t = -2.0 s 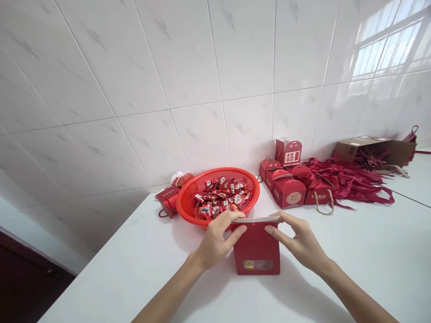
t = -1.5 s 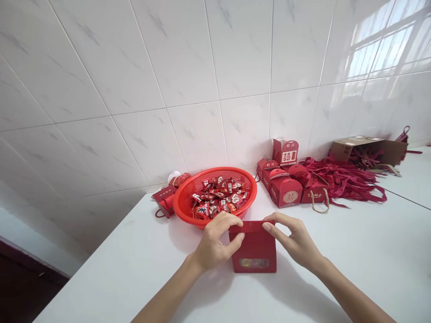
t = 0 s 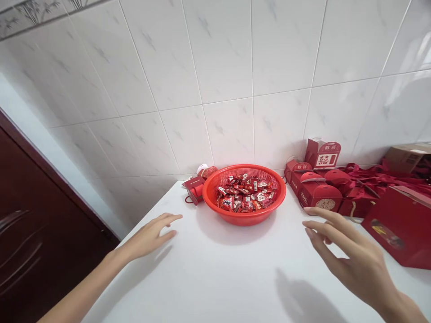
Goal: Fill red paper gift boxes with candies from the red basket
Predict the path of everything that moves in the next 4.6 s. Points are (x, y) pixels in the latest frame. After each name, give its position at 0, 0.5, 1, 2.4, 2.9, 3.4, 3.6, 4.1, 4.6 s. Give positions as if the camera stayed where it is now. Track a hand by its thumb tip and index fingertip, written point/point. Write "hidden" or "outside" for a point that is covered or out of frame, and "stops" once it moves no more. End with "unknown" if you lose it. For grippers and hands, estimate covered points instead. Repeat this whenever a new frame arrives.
red gift box with cord handle: (194, 189) (194, 189) (192, 224) (261, 265) (257, 276) (259, 270) stops
left hand: (175, 229)/(182, 220) (195, 205)/(195, 204) (180, 205)/(180, 203) (236, 245)/(249, 229) (235, 270)/(251, 233) (242, 205)/(250, 201) (250, 208)/(268, 197) (259, 199)/(249, 196) (305, 230)/(288, 221)
right hand: (311, 230)/(304, 229) (294, 245)/(284, 249) (278, 258)/(268, 244) (285, 237)/(287, 244) (276, 268)/(266, 250) (291, 234)/(282, 221) (293, 232)/(286, 221) (294, 232)/(285, 224) (308, 217)/(288, 216)

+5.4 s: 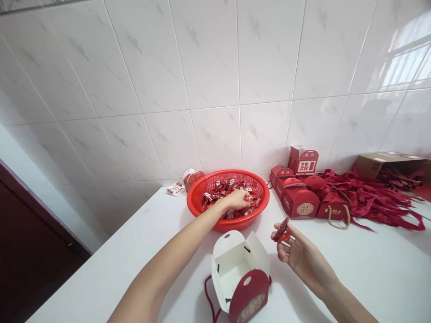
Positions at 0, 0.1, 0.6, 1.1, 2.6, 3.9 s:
red gift box with cord handle: (241, 279) (241, 279) (241, 279) (241, 279) (246, 267) (239, 270)
bunch of red wrapped candies: (281, 231) (281, 230) (280, 233) (279, 234) (263, 229) hidden
bunch of red wrapped candies: hidden hidden hidden (249, 197) (237, 267) hidden
left hand: (249, 205)/(248, 205) (246, 198)/(246, 198) (251, 200)/(250, 205) (254, 201)/(249, 204) (233, 231)/(238, 230) (236, 257)/(233, 249)
right hand: (285, 222)/(274, 226) (285, 222)/(274, 226) (284, 222)/(277, 232) (283, 224)/(278, 237) (256, 232)/(252, 223) (252, 293)/(243, 267)

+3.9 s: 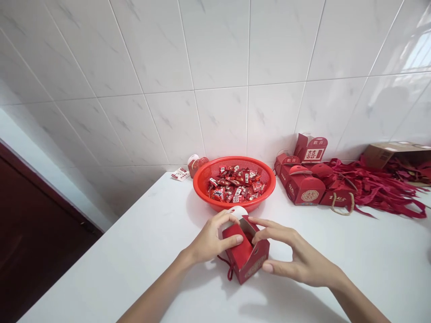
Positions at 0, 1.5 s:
red gift box with cord handle: (245, 248) (287, 223)
left hand: (244, 236)/(240, 229) (243, 230)/(248, 220)
right hand: (262, 267)/(251, 245) (285, 220)/(288, 206)

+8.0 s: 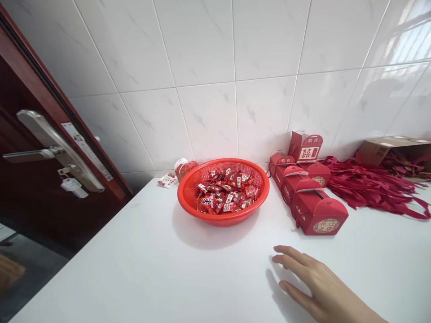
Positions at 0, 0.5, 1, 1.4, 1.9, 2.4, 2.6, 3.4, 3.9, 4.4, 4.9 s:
gift box with cartoon couple: hidden hidden (177, 290) (229, 265) (245, 260) (258, 271) (263, 273) (265, 251) stops
dark red door: (47, 144) (12, 179) hidden hidden hidden hidden hidden hidden hidden hidden hidden
right hand: (283, 278)/(271, 263) (283, 280)/(271, 266) (278, 280)/(265, 250) (280, 278)/(270, 236) (276, 287)/(264, 271) (279, 272)/(276, 232) (282, 272)/(270, 242) (299, 284)/(290, 248) (306, 273)/(297, 250) (307, 270)/(296, 254) (308, 267)/(298, 254)

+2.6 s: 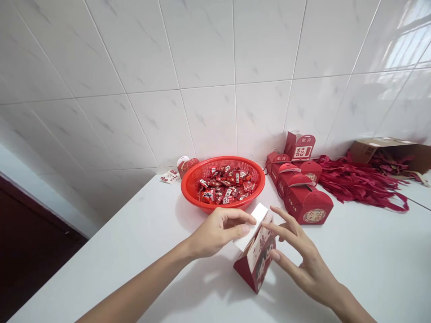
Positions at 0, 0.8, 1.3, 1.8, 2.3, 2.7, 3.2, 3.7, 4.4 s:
gift box with cartoon couple: (256, 250) (258, 233) stops
handful of red wrapped candies: hidden hidden hidden hidden hidden hidden hidden (218, 194) (214, 174)
left hand: (254, 229)/(256, 225) (229, 182)/(230, 183) (222, 207)/(224, 197) (220, 179)/(224, 176) (214, 184)/(223, 179) (216, 204)/(219, 201) (216, 206)/(221, 199) (214, 206)/(218, 202) (222, 179)/(222, 173)
right hand: (271, 247)/(262, 223) (284, 255)/(278, 226) (291, 247)/(284, 229) (292, 245)/(283, 232) (292, 242)/(284, 232) (292, 244)/(283, 234) (290, 244)/(282, 236) (288, 243)/(281, 236) (291, 239)/(285, 234)

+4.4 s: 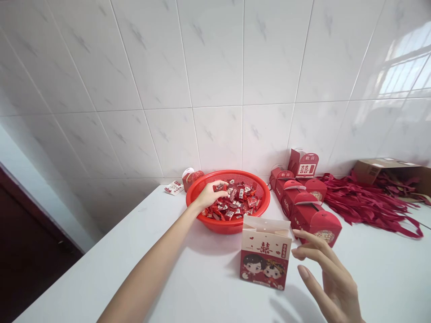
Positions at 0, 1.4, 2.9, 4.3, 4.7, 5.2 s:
gift box with cartoon couple: (265, 254) (265, 254) (265, 254) (267, 254) (263, 244) (262, 234)
handful of red wrapped candies: (221, 188) (234, 215) (268, 228) (270, 231) (274, 228) (279, 223)
left hand: (228, 194)/(229, 187) (252, 216)/(246, 222) (267, 225)/(273, 228) (260, 240)/(261, 222) (255, 217)/(258, 233) (255, 214)/(258, 239)
right hand: (301, 263)/(295, 256) (273, 218)/(271, 214) (276, 223)/(276, 224) (279, 219)/(275, 217) (260, 242)/(255, 245) (244, 250)/(242, 257)

